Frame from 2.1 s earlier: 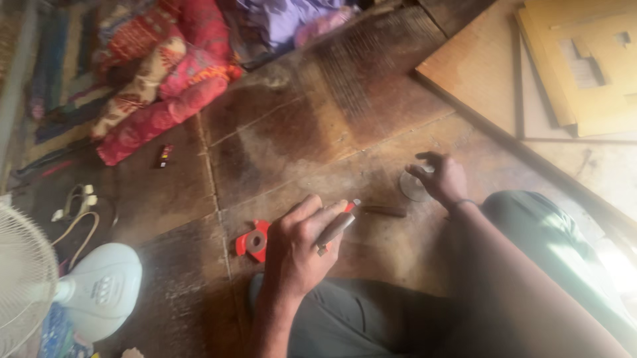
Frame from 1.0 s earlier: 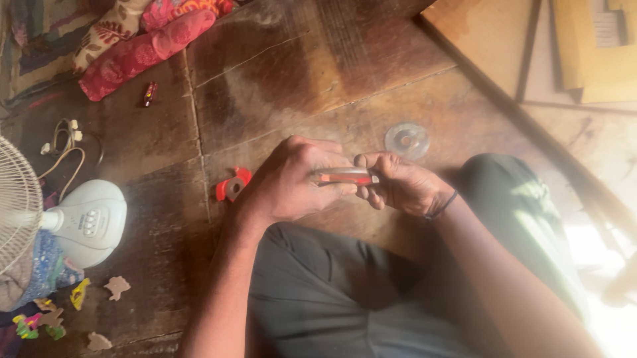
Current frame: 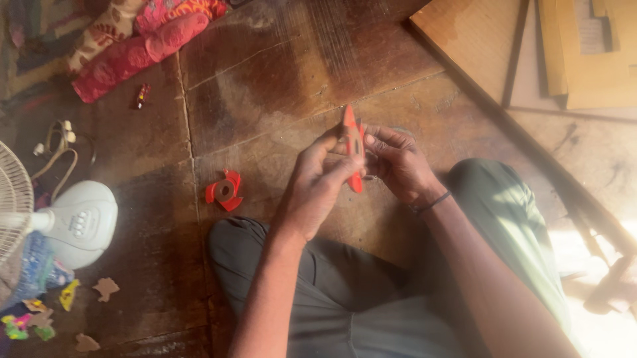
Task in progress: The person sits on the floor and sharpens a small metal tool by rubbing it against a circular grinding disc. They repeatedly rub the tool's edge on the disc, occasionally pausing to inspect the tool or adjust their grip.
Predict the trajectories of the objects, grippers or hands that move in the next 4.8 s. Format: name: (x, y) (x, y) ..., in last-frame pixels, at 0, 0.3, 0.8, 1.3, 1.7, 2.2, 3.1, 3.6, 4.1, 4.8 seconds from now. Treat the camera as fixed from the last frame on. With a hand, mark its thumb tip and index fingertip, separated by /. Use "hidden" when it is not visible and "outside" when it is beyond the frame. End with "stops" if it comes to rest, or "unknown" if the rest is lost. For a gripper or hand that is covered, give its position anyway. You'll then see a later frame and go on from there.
red three-winged metal cutter: (353, 148) (356, 153) (356, 157) (361, 167) (359, 166) (356, 165) (350, 165) (347, 164) (328, 150) (340, 158)
left hand: (358, 157)/(362, 131) (357, 159)/(354, 126) (358, 159)/(353, 134) (365, 168)/(365, 138) (361, 166)/(360, 142) (359, 165)/(359, 145) (352, 162)/(353, 150) (348, 161)/(350, 150) (330, 145)/(334, 131) (334, 146)/(344, 140)
right hand: (372, 137)/(356, 131) (364, 145)/(351, 136) (363, 150)/(349, 136) (368, 132)/(353, 141) (365, 135)/(349, 143) (364, 128)/(356, 148) (362, 125)/(350, 142) (361, 124)/(349, 142) (363, 125)/(346, 147) (356, 130)/(345, 145)

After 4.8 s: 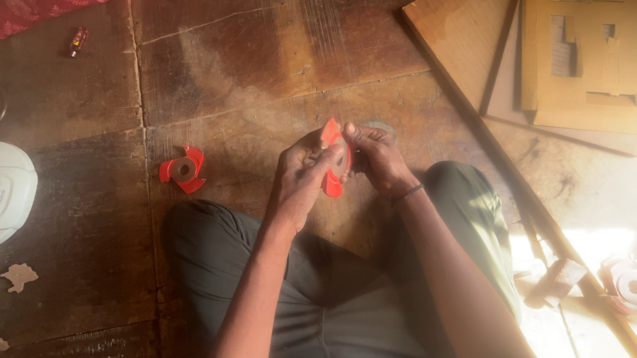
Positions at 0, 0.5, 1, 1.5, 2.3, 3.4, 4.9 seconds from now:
red three-winged metal cutter: (335, 157) (332, 155) (317, 153) (320, 151) (316, 141) (352, 125) (327, 135)
left hand: (337, 144)/(346, 139) (332, 144)/(342, 155) (313, 119)/(317, 127) (309, 108)/(320, 120) (308, 103)/(309, 112) (360, 133)/(340, 93) (321, 132)/(311, 120)
right hand: (352, 128)/(338, 142) (354, 125)/(340, 145) (353, 131)/(322, 148) (358, 133)/(312, 144) (343, 135)/(326, 137) (362, 133)/(351, 125) (353, 124)/(341, 137)

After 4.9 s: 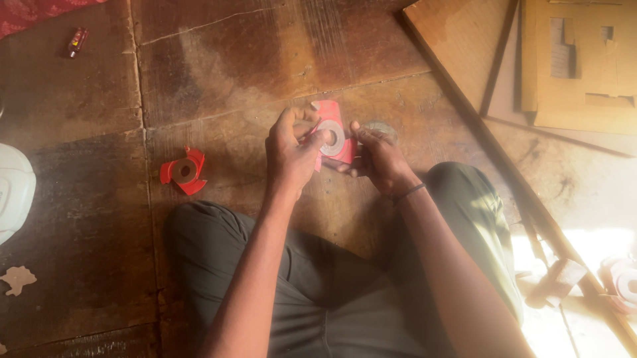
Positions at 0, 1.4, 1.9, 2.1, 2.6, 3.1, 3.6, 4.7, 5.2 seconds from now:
red three-winged metal cutter: (329, 137) (322, 132) (308, 114) (309, 97) (323, 84) (331, 95) (332, 89) (337, 102) (326, 79)
left hand: (324, 134)/(314, 121) (323, 115)/(314, 109) (309, 85)/(310, 89) (298, 68)/(305, 75) (307, 56)/(319, 64) (335, 91)/(339, 77) (324, 64)/(331, 61) (331, 70)/(327, 75) (318, 64)/(313, 68)
right hand: (357, 126)/(343, 139) (360, 120)/(341, 134) (349, 109)/(334, 115) (347, 96)/(332, 97) (352, 93)/(340, 88) (345, 94)/(334, 92) (350, 97)/(338, 100) (341, 119)/(321, 121) (352, 103)/(331, 116)

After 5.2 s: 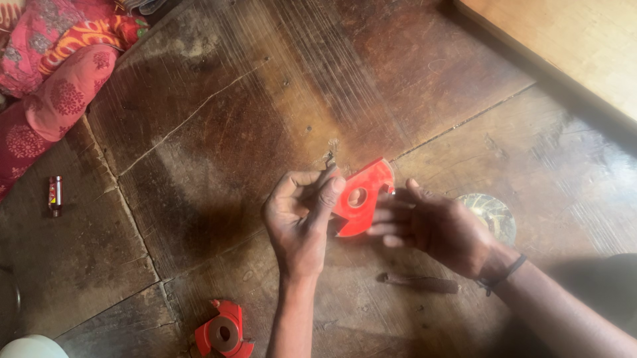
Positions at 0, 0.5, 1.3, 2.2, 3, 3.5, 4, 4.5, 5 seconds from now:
red three-winged metal cutter: (358, 198) (374, 189) (354, 201) (374, 196) (396, 199) (404, 209) (421, 216) (427, 243) (381, 217)
left hand: (336, 181)/(330, 178) (364, 202)/(359, 190) (326, 175)/(326, 162) (345, 189)/(358, 176) (376, 206)/(394, 209) (435, 238)/(443, 207) (441, 229)/(447, 196) (437, 258)/(423, 233) (395, 211)/(358, 226)
right hand: (409, 186)/(379, 204) (400, 191)/(373, 199) (408, 197)/(388, 201) (420, 175)/(403, 186) (416, 172)/(401, 175) (405, 202)/(370, 188) (418, 217)/(379, 220) (403, 235)/(390, 239) (420, 190)/(401, 188)

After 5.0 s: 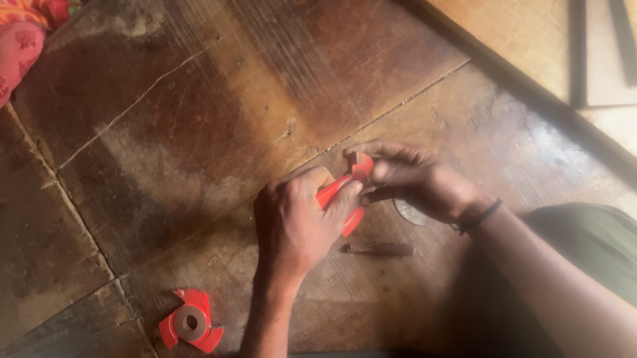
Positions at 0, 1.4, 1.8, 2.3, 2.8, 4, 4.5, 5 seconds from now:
red three-winged metal cutter: (344, 190) (361, 177) (356, 169) (330, 165) (330, 171) (332, 182) stops
gold and silver grinding disc: (413, 209) (413, 209) (413, 209) (415, 194) (423, 179) (419, 158) (417, 157) (433, 132)
left hand: (358, 182)/(322, 201) (364, 182)/(362, 180) (360, 171)/(352, 167) (334, 167)/(341, 146) (335, 178)/(335, 163) (334, 181)/(326, 191) (331, 190)/(326, 189) (328, 190)/(323, 190)
right hand: (379, 159)/(360, 159) (364, 182)/(343, 167) (357, 191)/(342, 188) (403, 173)/(397, 165) (413, 214)/(425, 157) (431, 148)/(421, 146) (429, 152)/(412, 134) (456, 125)/(452, 119)

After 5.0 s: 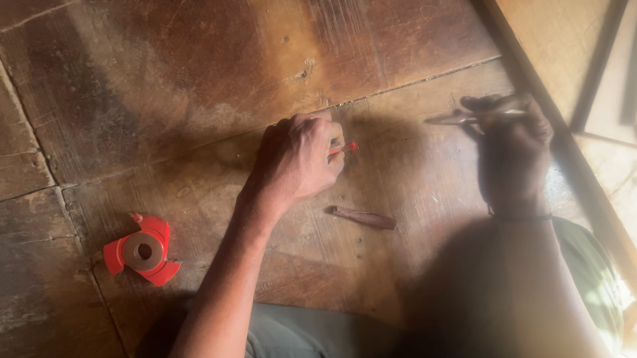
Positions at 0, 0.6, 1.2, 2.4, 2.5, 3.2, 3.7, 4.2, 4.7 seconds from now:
red three-winged metal cutter: (338, 150) (338, 154) (322, 157) (331, 162) (336, 162) (349, 151) stops
gold and silver grinding disc: (470, 118) (479, 140) (483, 165) (456, 177) (455, 177) (462, 160) (414, 181) (396, 175) (401, 150)
left hand: (335, 154)/(328, 154) (325, 174)/(344, 157) (332, 169)/(339, 157) (344, 170)/(347, 155) (341, 172)/(344, 163) (345, 158)/(340, 151) (354, 156)/(338, 146) (351, 153)/(337, 159) (353, 153)/(345, 145)
right hand: (490, 118)/(485, 111) (479, 113)/(463, 118) (477, 114)/(444, 153) (444, 132)/(429, 180) (441, 128)/(424, 184) (463, 148)/(461, 135) (397, 161)/(410, 139) (380, 152)/(394, 137) (386, 136)/(396, 133)

